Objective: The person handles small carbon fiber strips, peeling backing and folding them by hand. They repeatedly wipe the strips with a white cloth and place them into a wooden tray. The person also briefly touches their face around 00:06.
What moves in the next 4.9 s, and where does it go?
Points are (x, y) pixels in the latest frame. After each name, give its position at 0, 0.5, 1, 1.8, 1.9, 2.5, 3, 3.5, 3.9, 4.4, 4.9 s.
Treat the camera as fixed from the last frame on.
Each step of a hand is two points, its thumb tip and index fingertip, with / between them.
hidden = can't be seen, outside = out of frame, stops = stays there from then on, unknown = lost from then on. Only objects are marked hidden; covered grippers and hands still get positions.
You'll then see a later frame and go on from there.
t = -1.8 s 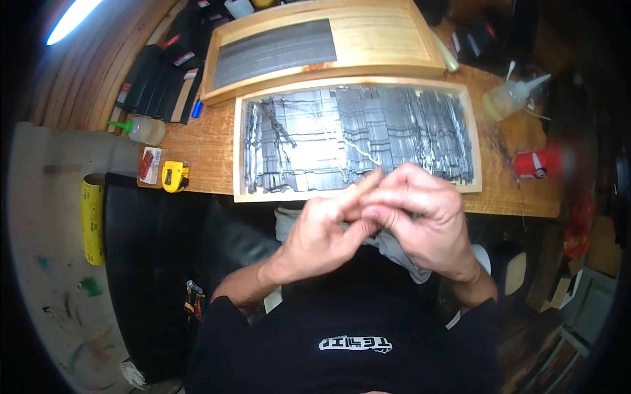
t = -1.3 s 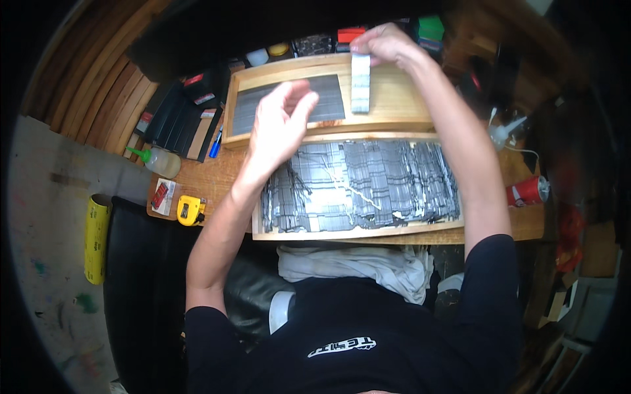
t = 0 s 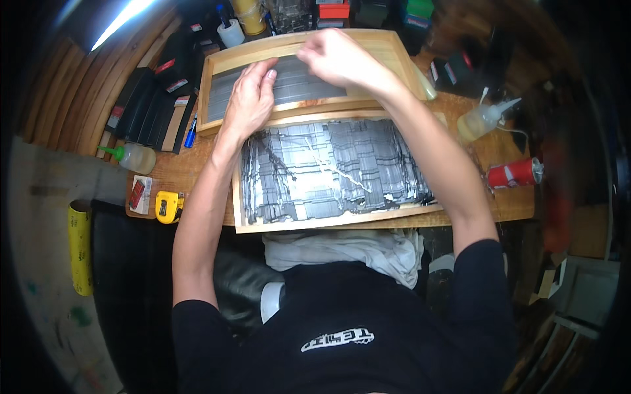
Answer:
thin crinkled shiny strip: (349, 178) (349, 178) (322, 173) (314, 162) (317, 164) (342, 183) (365, 210) (421, 226) (435, 201) hidden hidden
left hand: (274, 72)/(276, 60) (272, 71)/(275, 63) (277, 73)/(274, 63) (264, 71)/(261, 60) (280, 97)/(278, 90) (313, 187)/(317, 180) (339, 240)/(346, 239) (394, 244)/(409, 226) (399, 203)/(400, 202) (393, 176)/(393, 174) (394, 176)/(394, 173)
right hand: (300, 56)/(310, 67) (359, 188)/(367, 185) (346, 190)/(351, 188) (338, 179)/(344, 179) (346, 177)/(349, 180) (350, 177)/(352, 179) (359, 211)/(349, 214) (416, 220)/(420, 205) (444, 207)/(453, 194) (469, 197)/(477, 192) (465, 196)/(472, 192)

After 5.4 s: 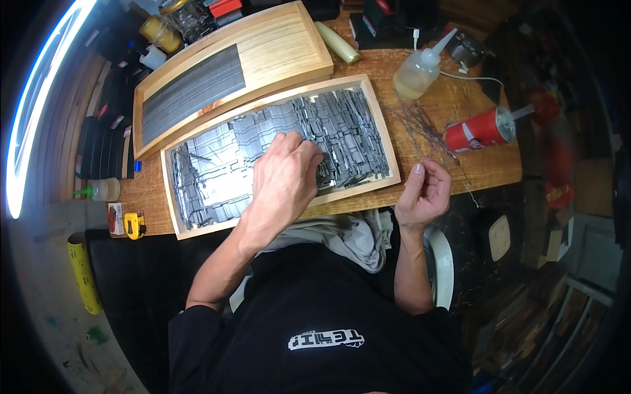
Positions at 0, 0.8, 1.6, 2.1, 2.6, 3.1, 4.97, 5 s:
bundle of gray strips: hidden (326, 167) (278, 183) (273, 197) (278, 207) (264, 198) (279, 186) (278, 186)
left hand: (316, 159)/(315, 156) (320, 150)/(319, 148) (261, 181)/(271, 175) (250, 182)/(269, 166) (263, 191)/(277, 183) (250, 183)/(257, 175) (263, 165)/(272, 152) (263, 165)/(272, 153)
right hand: (415, 167)/(422, 161) (353, 162)/(359, 146) (303, 236)/(294, 226) (303, 253)/(295, 243) (307, 257)/(297, 251) (336, 176)/(342, 169) (331, 232)/(318, 222) (331, 233)/(317, 224)

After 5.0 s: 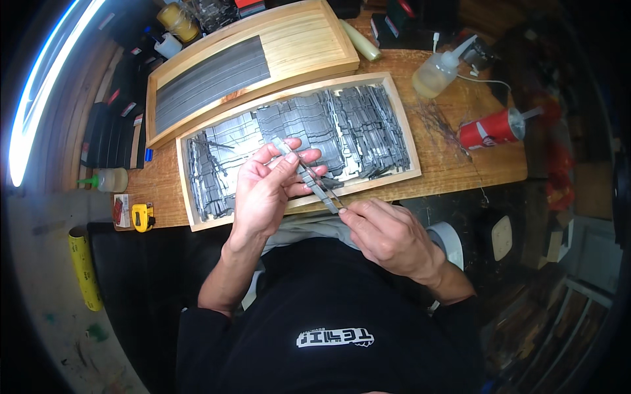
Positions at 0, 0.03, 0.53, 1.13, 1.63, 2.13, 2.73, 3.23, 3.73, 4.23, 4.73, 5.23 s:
bundle of gray strips: (306, 175) (305, 175) (302, 179) (297, 184) (290, 184) (290, 187) (296, 174) (283, 183) (286, 190) stops
left hand: (290, 154)/(297, 142) (290, 154)/(298, 143) (288, 158)/(295, 152) (282, 163)/(293, 156) (271, 162)/(281, 152) (271, 164)/(281, 154) (283, 156)/(288, 146) (260, 165)/(268, 154) (264, 169)/(273, 160) stops
right hand: (357, 222)/(346, 211) (356, 223)/(344, 213) (343, 217)/(336, 205) (331, 234)/(326, 222) (351, 146)/(352, 149) (348, 146)/(353, 153) (331, 191)/(340, 190) (365, 172)/(370, 171) (410, 152)/(413, 154) (399, 153)/(404, 154) (364, 168)/(368, 169) (390, 142)/(396, 141)

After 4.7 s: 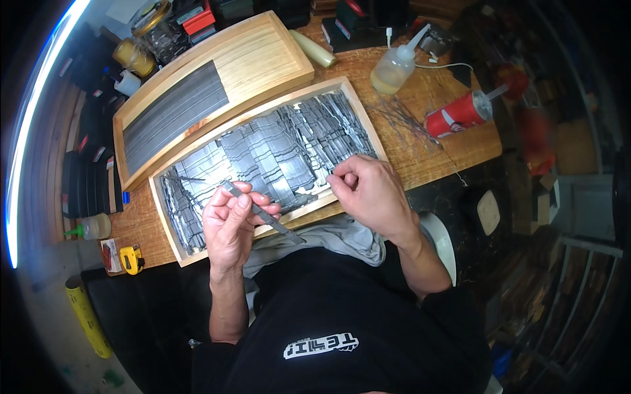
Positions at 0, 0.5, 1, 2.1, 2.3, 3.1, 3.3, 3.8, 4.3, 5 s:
bundle of gray strips: (261, 213) (262, 213) (270, 202) (270, 205) (271, 204) (270, 204) (269, 204) (298, 175) (283, 183) (278, 208)
left hand: (242, 199)/(247, 186) (240, 199)/(247, 186) (251, 185)/(256, 175) (252, 187)/(262, 180) (253, 188)/(264, 180) (252, 187)/(264, 179) (251, 186)/(261, 177) (290, 151)/(298, 142) (269, 163)/(274, 156) (258, 183)/(265, 172)
right hand: (336, 177)/(340, 177) (358, 146)/(364, 143) (328, 196)/(331, 190) (355, 171)/(355, 171) (364, 142)/(369, 139) (357, 138)/(368, 139) (356, 138)/(368, 142) (338, 160)/(350, 159) (307, 196)/(314, 184) (311, 241)/(300, 226)

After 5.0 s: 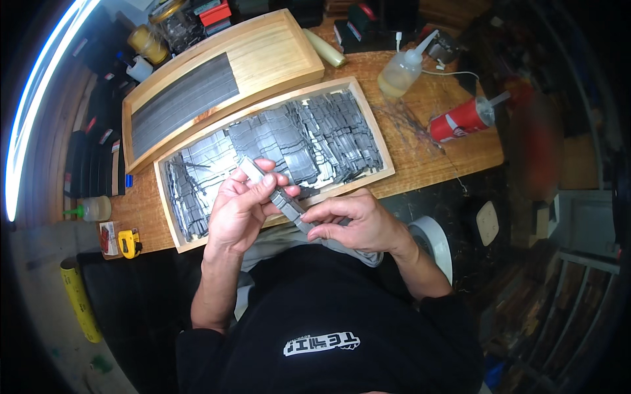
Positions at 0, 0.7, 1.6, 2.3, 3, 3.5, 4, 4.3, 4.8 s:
bundle of gray strips: (281, 199) (284, 191) (277, 191) (281, 195) (267, 188) (266, 190) (266, 189) (266, 189) (271, 188)
left hand: (263, 173)/(271, 163) (268, 163)/(279, 158) (253, 168)/(261, 158) (260, 164)/(272, 162) (249, 168)/(262, 164) (248, 170)/(262, 165) (249, 171)/(263, 166) (249, 171)/(263, 165) (255, 164)/(268, 160)
right hand: (312, 234)/(302, 218) (317, 240)/(309, 228) (329, 212)/(331, 208) (320, 234)/(317, 228) (388, 151)/(383, 133) (387, 147)/(379, 126) (376, 151)/(381, 157) (374, 149)/(382, 158) (374, 148)/(379, 151)

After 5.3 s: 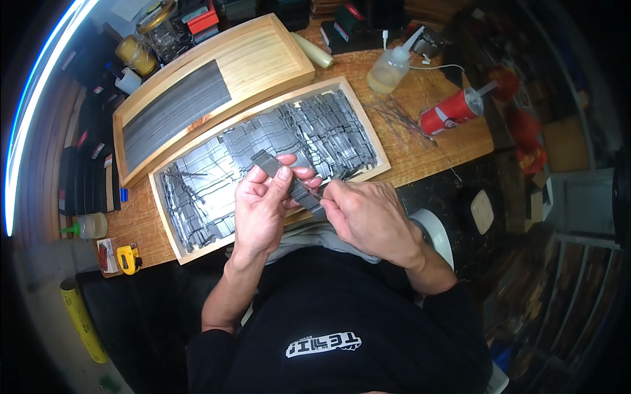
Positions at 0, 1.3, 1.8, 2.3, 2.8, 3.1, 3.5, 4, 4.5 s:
bundle of gray strips: (295, 187) (284, 190) (290, 176) (278, 181) (272, 183) (265, 182) (260, 180) (241, 201) (251, 203)
single narrow gray strip: hidden hidden hidden hidden (296, 174) (282, 164) (276, 170) (295, 131) (290, 147)
left hand: (283, 168)/(293, 159) (265, 163)/(276, 160) (282, 155)/(289, 146) (273, 163)/(275, 150) (261, 156)/(269, 150) (249, 154)/(261, 151) (243, 154)/(254, 151) (227, 175)/(235, 169) (232, 179)/(240, 172)
right hand: (326, 203)/(331, 199) (349, 130)/(361, 128) (315, 186)/(325, 176) (316, 214)/(310, 204) (325, 197)/(319, 188) (322, 209)/(318, 203) (322, 206)/(317, 201) (334, 167)/(335, 160) (326, 195)/(325, 187)

